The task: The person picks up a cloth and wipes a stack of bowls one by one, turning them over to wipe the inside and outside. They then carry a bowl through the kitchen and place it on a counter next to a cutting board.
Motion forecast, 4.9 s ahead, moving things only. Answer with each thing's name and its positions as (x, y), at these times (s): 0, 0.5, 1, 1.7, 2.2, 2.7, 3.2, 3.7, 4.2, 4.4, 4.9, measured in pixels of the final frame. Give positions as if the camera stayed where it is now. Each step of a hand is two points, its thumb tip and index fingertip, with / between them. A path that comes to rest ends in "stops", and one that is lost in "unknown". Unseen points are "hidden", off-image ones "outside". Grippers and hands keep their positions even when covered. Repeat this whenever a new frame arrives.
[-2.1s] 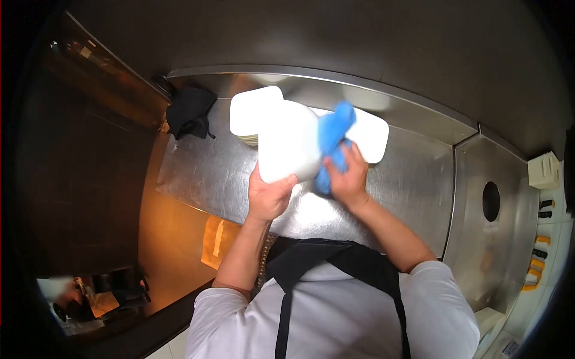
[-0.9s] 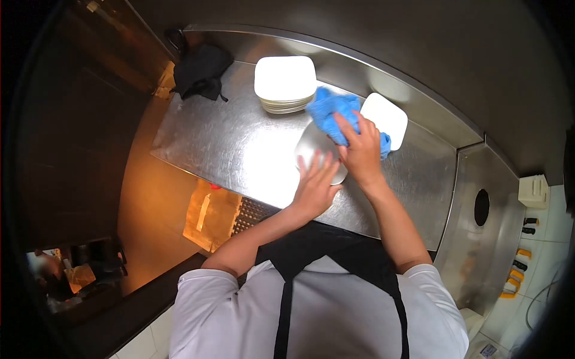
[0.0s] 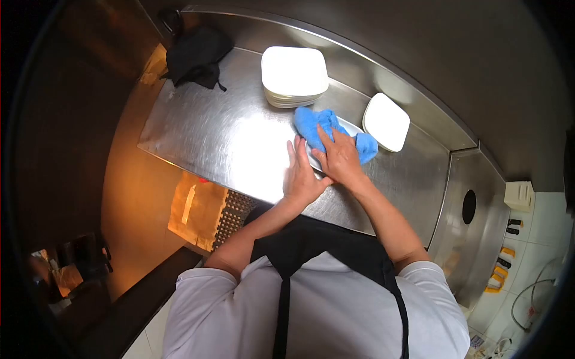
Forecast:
blue cloth: (323, 128) (333, 118) (323, 143) (438, 159) (384, 106) (385, 167) (412, 166) (435, 173) (388, 126) (378, 122) (393, 115)
white square bowl: (332, 147) (332, 151) (339, 142) (347, 153) (389, 167) (294, 63) (298, 68) stops
white square bowl: (387, 121) (387, 121) (387, 121) (387, 121) (387, 121) (387, 121) (387, 121) (387, 124) (371, 144) (376, 139) (369, 138)
left hand: (338, 180)/(298, 140) (340, 179)/(300, 140) (334, 176)/(298, 137) (342, 183)/(348, 173) (388, 205)/(398, 190) (311, 94)/(320, 76) (346, 96)/(337, 66) (378, 150)/(380, 141) (377, 169)/(349, 123) (378, 161)/(348, 125) (380, 169)/(347, 124)
right hand: (314, 151)/(320, 128) (328, 138)/(331, 115) (332, 133)/(325, 125) (431, 166)/(431, 158) (401, 123)/(384, 121) (403, 154)/(387, 150) (432, 162)/(418, 153) (453, 175)/(443, 166) (365, 134)/(374, 110) (357, 140)/(367, 119) (397, 116)/(387, 113)

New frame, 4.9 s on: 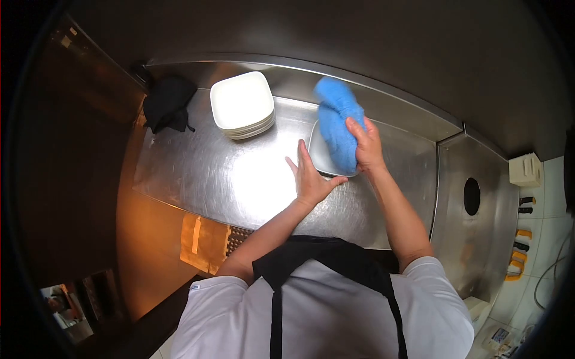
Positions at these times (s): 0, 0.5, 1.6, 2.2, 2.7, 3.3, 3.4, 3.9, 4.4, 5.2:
blue cloth: (339, 124) (344, 145) (334, 151) (325, 134) (346, 121) (339, 145) (357, 122) (332, 143) (333, 131) (333, 140)
white square bowl: (327, 151) (325, 127) (325, 127) (340, 144) (337, 150) (341, 144) (339, 149) (352, 141) stops
left hand: (346, 181)/(299, 143) (360, 163)/(333, 126) (316, 125)/(316, 119) (342, 180)/(307, 136) (343, 181)/(311, 138) (343, 178)/(311, 137) (342, 181)/(306, 139) (350, 178)/(313, 138) stops
right hand: (341, 124)/(335, 122) (376, 119)/(367, 118) (324, 172)/(339, 126) (324, 152)/(327, 123) (341, 133)/(351, 106) (333, 151)/(335, 122) (345, 137)/(356, 104) (323, 143)/(329, 131) (320, 154)/(336, 116) (327, 137)/(332, 129)

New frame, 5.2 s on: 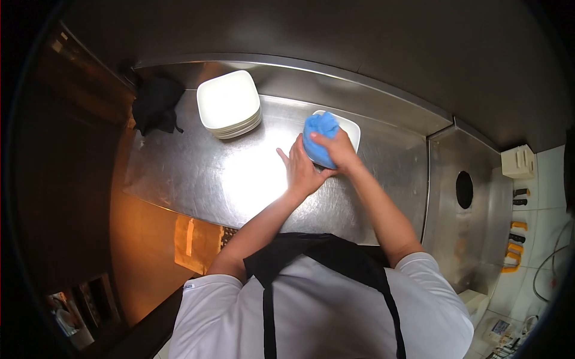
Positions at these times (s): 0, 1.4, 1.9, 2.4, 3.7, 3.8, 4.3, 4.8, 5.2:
blue cloth: (320, 136) (393, 161) (399, 151) (350, 125) (383, 108) (380, 130) (377, 114) (332, 143) (343, 138)
white square bowl: (341, 136) (341, 140) (359, 130) (341, 147) (375, 124) (366, 117) (369, 110) (326, 103) (325, 105)
left hand: (335, 172)/(300, 135) (330, 173)/(328, 165) (343, 158)/(347, 145) (336, 166)/(336, 160) (314, 167)/(318, 133) (310, 152)/(311, 122) (309, 149)/(308, 107) (292, 108)/(301, 97) (276, 111)/(293, 97)
right hand: (314, 133)/(319, 126) (408, 156)/(397, 149) (391, 154)/(407, 141) (345, 138)/(358, 106) (373, 107)/(387, 91) (365, 131)/(384, 112) (389, 104)/(379, 97) (321, 156)/(342, 127) (333, 145)/(353, 124)

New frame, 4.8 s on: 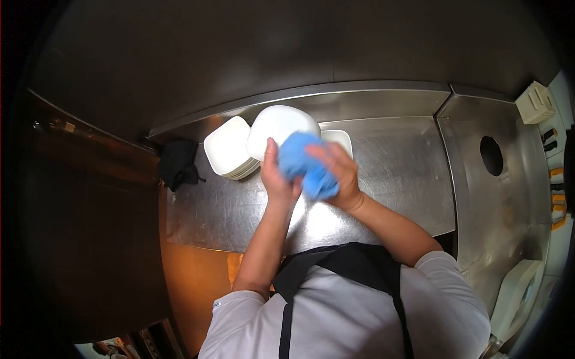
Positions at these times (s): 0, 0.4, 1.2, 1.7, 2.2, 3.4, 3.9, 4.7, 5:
blue cloth: (306, 163) (314, 156) (301, 168) (331, 183) (347, 188) (277, 213) (295, 174) (290, 203) (320, 184)
white square bowl: (280, 134) (280, 137) (275, 179) (267, 201) (273, 206) (289, 176) (253, 179) (239, 151) (221, 144)
left hand: (270, 142)/(280, 128) (257, 149)/(273, 130) (260, 185)/(272, 166) (284, 221)/(281, 208) (300, 234)/(290, 200) (300, 218)/(301, 206) (257, 199)/(260, 181) (263, 177)/(260, 158) (240, 158)/(243, 141)
right hand: (303, 177)/(308, 147) (309, 164)/(315, 141) (301, 187)/(295, 149) (324, 195)/(330, 159) (340, 195)/(352, 164) (284, 223)/(269, 200) (292, 184)/(295, 156) (283, 199)/(282, 187) (316, 180)/(315, 166)

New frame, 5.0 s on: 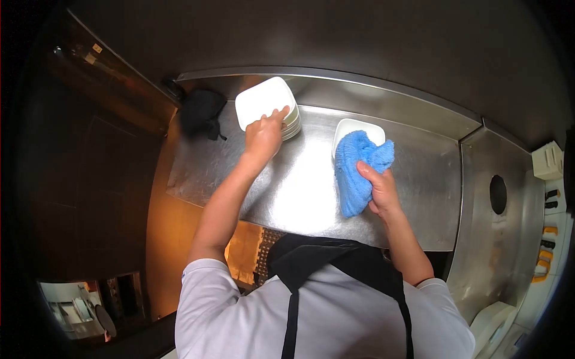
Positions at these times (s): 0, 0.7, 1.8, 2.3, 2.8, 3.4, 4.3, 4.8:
blue cloth: (359, 169) (408, 156) (363, 149) (378, 141) (397, 154) (405, 142) (346, 155) (366, 182)
white square bowl: (359, 132) (359, 132) (359, 177) (357, 150) (356, 153) (351, 162) (363, 138) (348, 144)
left hand: (280, 123)/(286, 107) (337, 150)/(331, 121) (366, 185)/(365, 180) (356, 175)/(363, 159) (332, 170)/(339, 146) (329, 169)/(336, 147) (350, 193)/(351, 175) (346, 180)/(353, 164)
right hand: (359, 163)/(358, 151) (415, 150)/(414, 141) (364, 155)/(371, 126) (371, 153)/(390, 125) (387, 154)/(398, 141) (395, 141)/(409, 124) (350, 165)/(360, 132) (369, 172)/(370, 163)

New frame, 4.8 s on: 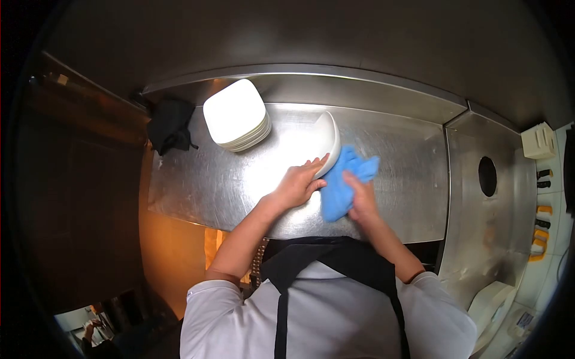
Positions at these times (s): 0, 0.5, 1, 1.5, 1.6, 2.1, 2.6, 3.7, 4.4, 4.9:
blue cloth: (344, 181) (342, 133) (321, 147) (313, 164) (323, 142) (308, 155) (319, 132) (309, 155) (305, 159) (314, 142)
white square bowl: (319, 146) (323, 165) (323, 162) (330, 148) (318, 163) (328, 147) (319, 162) (334, 148) (330, 144) (334, 149)
left hand: (322, 182)/(328, 165) (326, 198)/(300, 159) (328, 182)/(289, 158) (336, 189)/(291, 157) (336, 190)/(287, 160) (329, 178)/(294, 157) (337, 187)/(289, 158) (336, 186)/(291, 158) (328, 181)/(304, 153) (327, 181)/(297, 157)
right hand: (347, 172)/(347, 160) (339, 146)/(352, 120) (305, 179)/(311, 140) (308, 156)/(309, 148) (315, 139)/(321, 128) (298, 188)/(305, 144) (314, 149)/(318, 121) (305, 157)/(309, 143) (299, 183)/(306, 147) (302, 181)/(310, 138)

